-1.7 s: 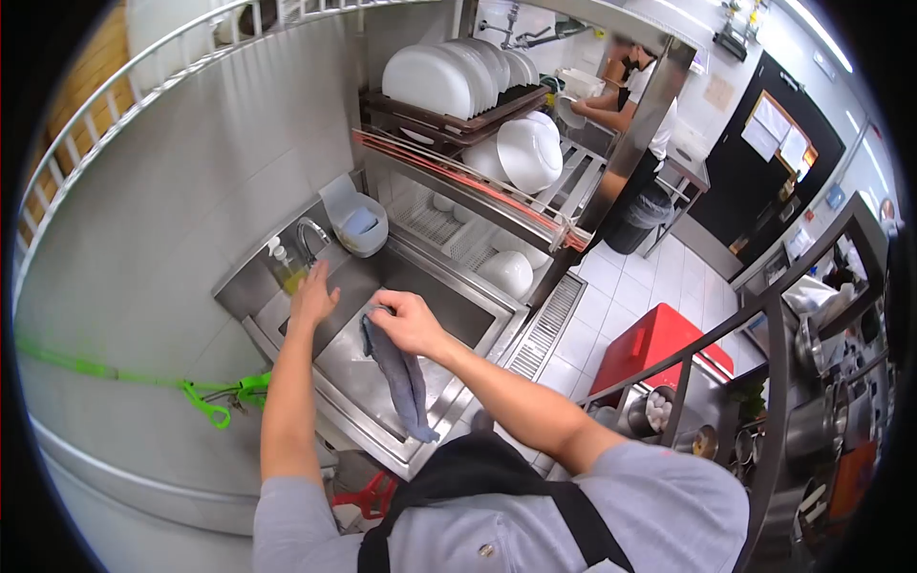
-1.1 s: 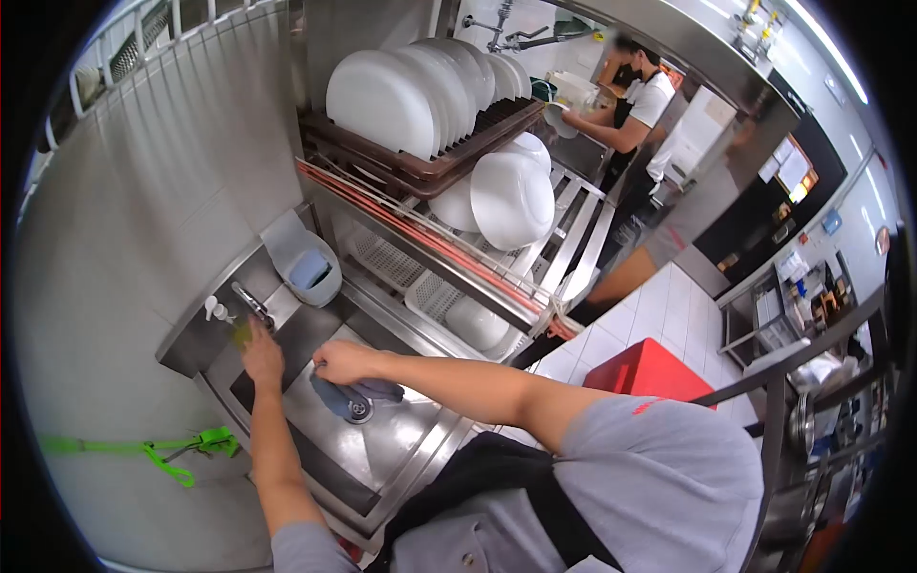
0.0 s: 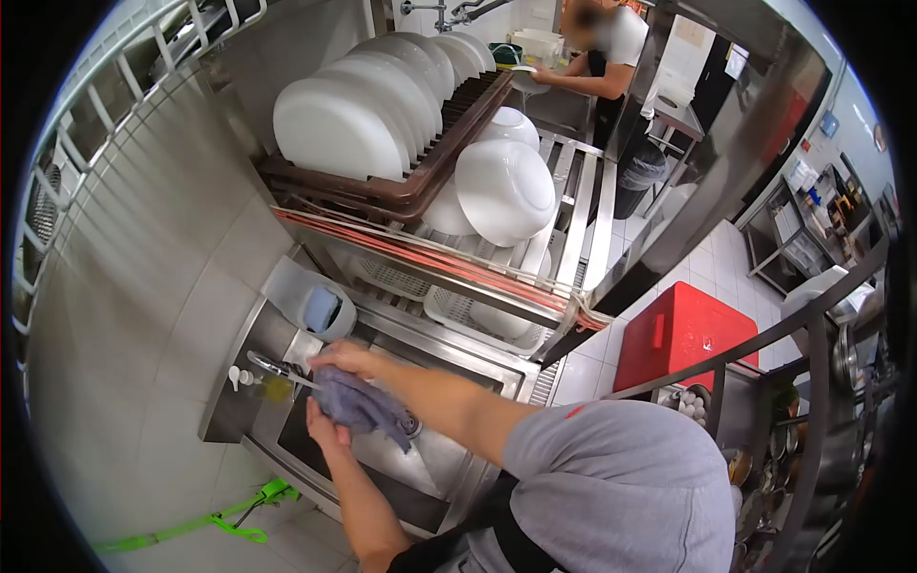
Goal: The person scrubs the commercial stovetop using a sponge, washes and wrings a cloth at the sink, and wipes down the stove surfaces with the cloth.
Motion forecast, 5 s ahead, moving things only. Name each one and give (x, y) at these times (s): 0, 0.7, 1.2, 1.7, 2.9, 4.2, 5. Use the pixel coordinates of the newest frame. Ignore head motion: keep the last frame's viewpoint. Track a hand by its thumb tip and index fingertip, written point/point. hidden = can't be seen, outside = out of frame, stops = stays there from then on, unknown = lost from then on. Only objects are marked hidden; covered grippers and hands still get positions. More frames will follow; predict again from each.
grey-blue cloth: (358, 404) (359, 405) (358, 399) (370, 375) (346, 416) (360, 410) (357, 423)
left hand: (306, 393)/(315, 383) (319, 374)/(335, 364) (315, 377)/(318, 378) (319, 377)/(329, 373) (312, 382)/(331, 377) (307, 392)/(315, 387) (316, 394)/(334, 387)
right hand: (308, 361)/(316, 372) (306, 367)/(313, 362) (330, 401)/(347, 393) (305, 373)/(308, 373) (305, 381)/(311, 384) (332, 401)/(340, 392) (308, 384)/(318, 384)

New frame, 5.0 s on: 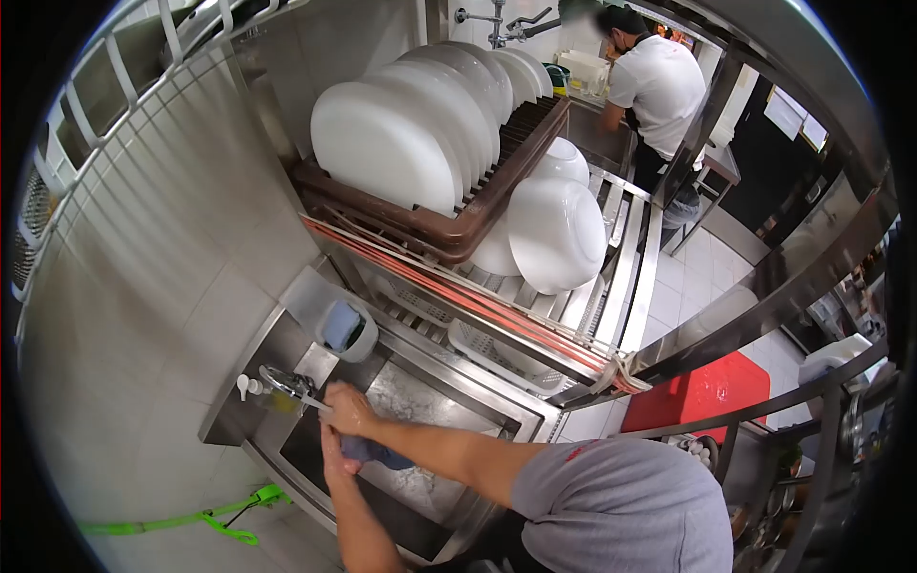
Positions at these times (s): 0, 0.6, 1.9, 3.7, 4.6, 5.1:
grey-blue cloth: (367, 448) (366, 411) (343, 425) (386, 414) (374, 436) (362, 434)

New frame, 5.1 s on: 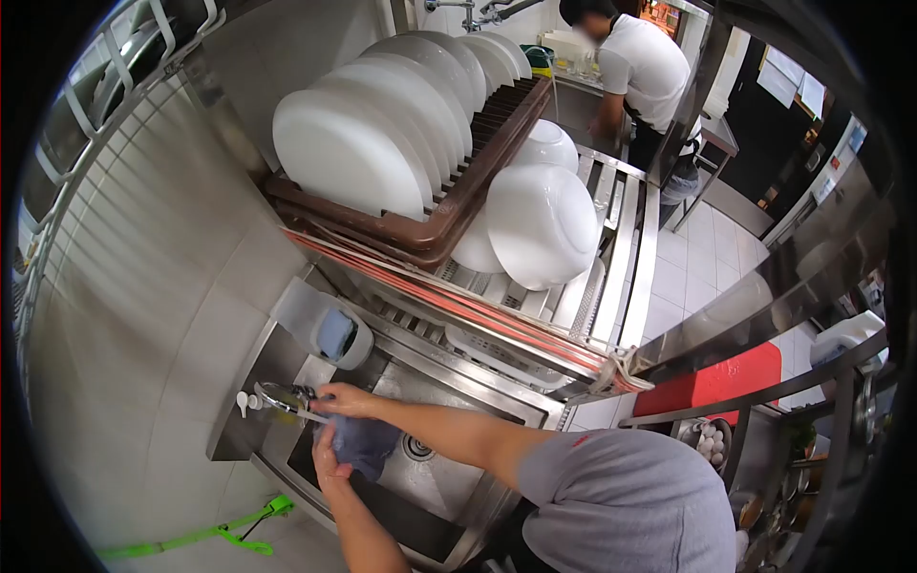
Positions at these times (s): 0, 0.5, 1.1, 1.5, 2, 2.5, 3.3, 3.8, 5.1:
grey-blue cloth: (362, 443) (379, 425) (370, 447) (345, 445) (368, 452) (382, 448) (378, 432) (357, 448) (336, 433)
left hand: (324, 419)/(338, 412) (334, 432)/(347, 424) (337, 425)/(346, 419) (312, 448)/(323, 433) (339, 422)/(355, 416) (358, 440)/(340, 420) (330, 431)/(339, 425) (319, 428)/(325, 424) (302, 435)/(315, 417)
right hand: (316, 407)/(327, 408) (318, 437)/(337, 438) (323, 415)/(335, 416) (358, 430)/(361, 423) (331, 414)/(338, 411) (338, 445)/(348, 433) (328, 435)/(336, 433) (350, 444)/(352, 433) (360, 432)/(366, 425)

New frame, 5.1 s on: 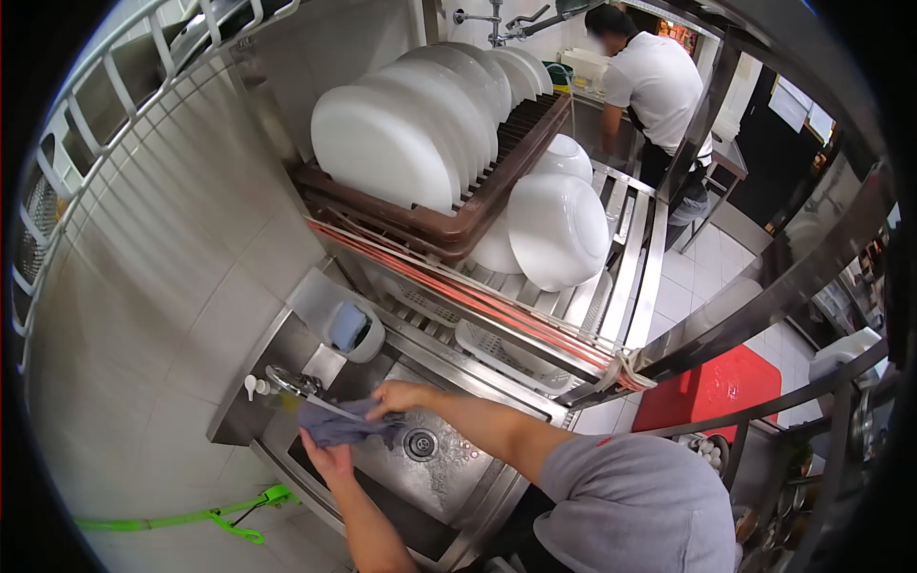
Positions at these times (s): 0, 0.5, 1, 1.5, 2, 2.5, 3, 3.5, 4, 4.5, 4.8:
grey-blue cloth: (342, 423) (373, 420) (354, 418) (352, 428) (372, 417) (376, 430) (369, 416) (359, 420) (332, 429) (367, 437) (363, 424)
left hand: (308, 422)/(323, 406) (346, 393)/(357, 394) (318, 414)/(323, 406) (342, 402)/(356, 395) (356, 409)/(356, 417) (325, 407)/(332, 403) (336, 403)/(348, 399) (327, 400)/(337, 397) (291, 419)/(298, 418) (388, 436)/(372, 423) (356, 428)/(358, 417)
right hand: (367, 423)/(372, 417) (349, 380)/(355, 378) (384, 428)/(383, 415) (330, 409)/(337, 402) (355, 405)/(359, 403) (348, 421)/(350, 413) (330, 408)/(341, 406) (345, 391)/(357, 382) (362, 445)/(360, 434) (360, 437)/(346, 432) (353, 412)/(350, 398)

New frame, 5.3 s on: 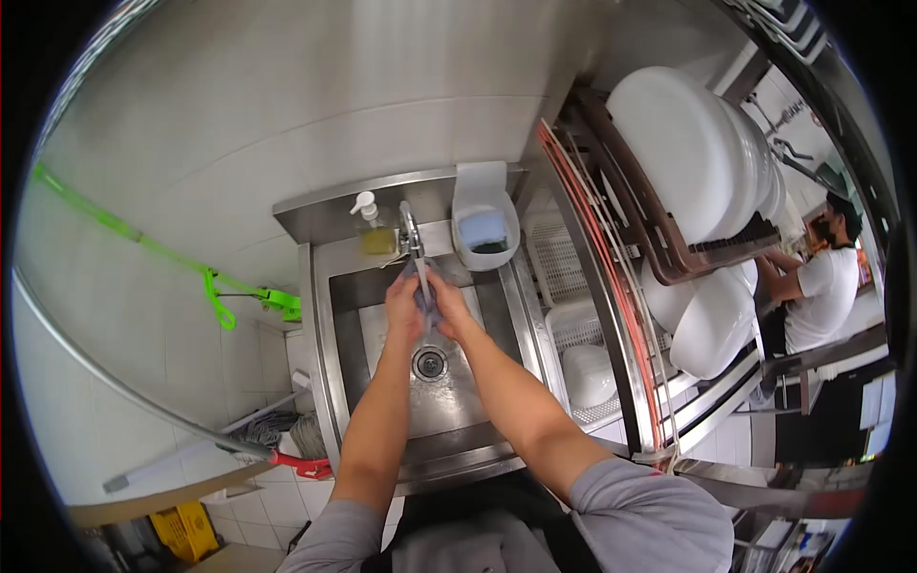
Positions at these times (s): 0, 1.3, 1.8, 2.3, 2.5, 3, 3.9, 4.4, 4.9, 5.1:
grey-blue cloth: (423, 295) (439, 376) (420, 406) (401, 433) hidden hidden outside outside outside outside
left hand: (419, 274)/(420, 269) (449, 382)/(450, 384) (437, 410)/(435, 399) (427, 429)/(419, 427) (426, 450)/(414, 441) (460, 403)/(462, 397) outside outside outside outside
right hand: (428, 271)/(421, 280) (457, 382)/(451, 353) (439, 410)/(438, 402) (432, 440)/(427, 415) (422, 435)/(422, 419) (453, 412)/(455, 405) outside outside outside outside

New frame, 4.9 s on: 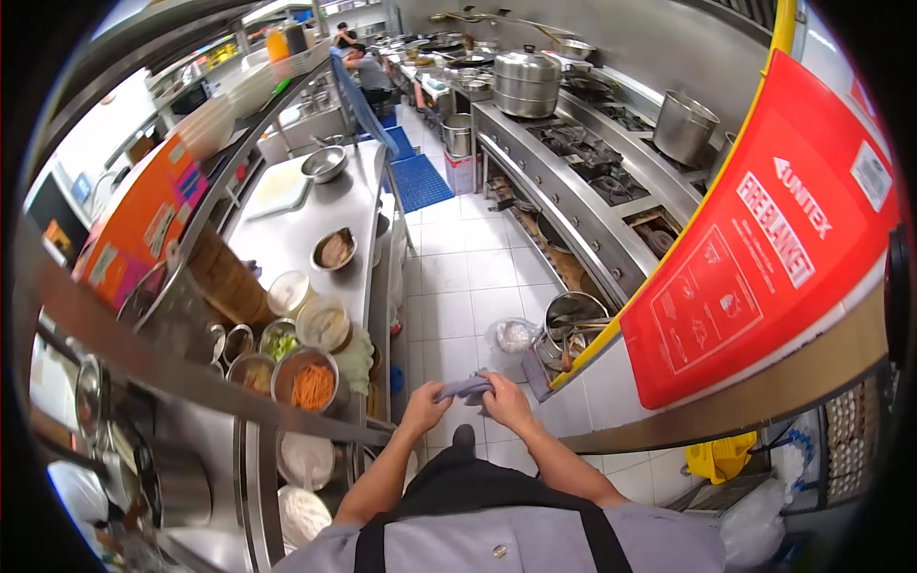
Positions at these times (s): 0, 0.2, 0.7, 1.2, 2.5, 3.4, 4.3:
grey-blue cloth: (467, 388) (465, 342) (499, 265) (499, 201) (476, 105) (512, 97) (579, 119)
left hand: (452, 401)/(453, 388) (457, 336)/(457, 326) (495, 267)/(495, 261) (490, 190)/(488, 193) (428, 88)/(442, 99) (484, 96)/(486, 92) (578, 122)/(585, 115)
right hand: (486, 390)/(483, 377) (477, 357)/(477, 345) (517, 265)/(515, 251) (516, 197)/(515, 198) (527, 99)/(506, 107) (535, 100)/(536, 97) (591, 127)/(583, 125)

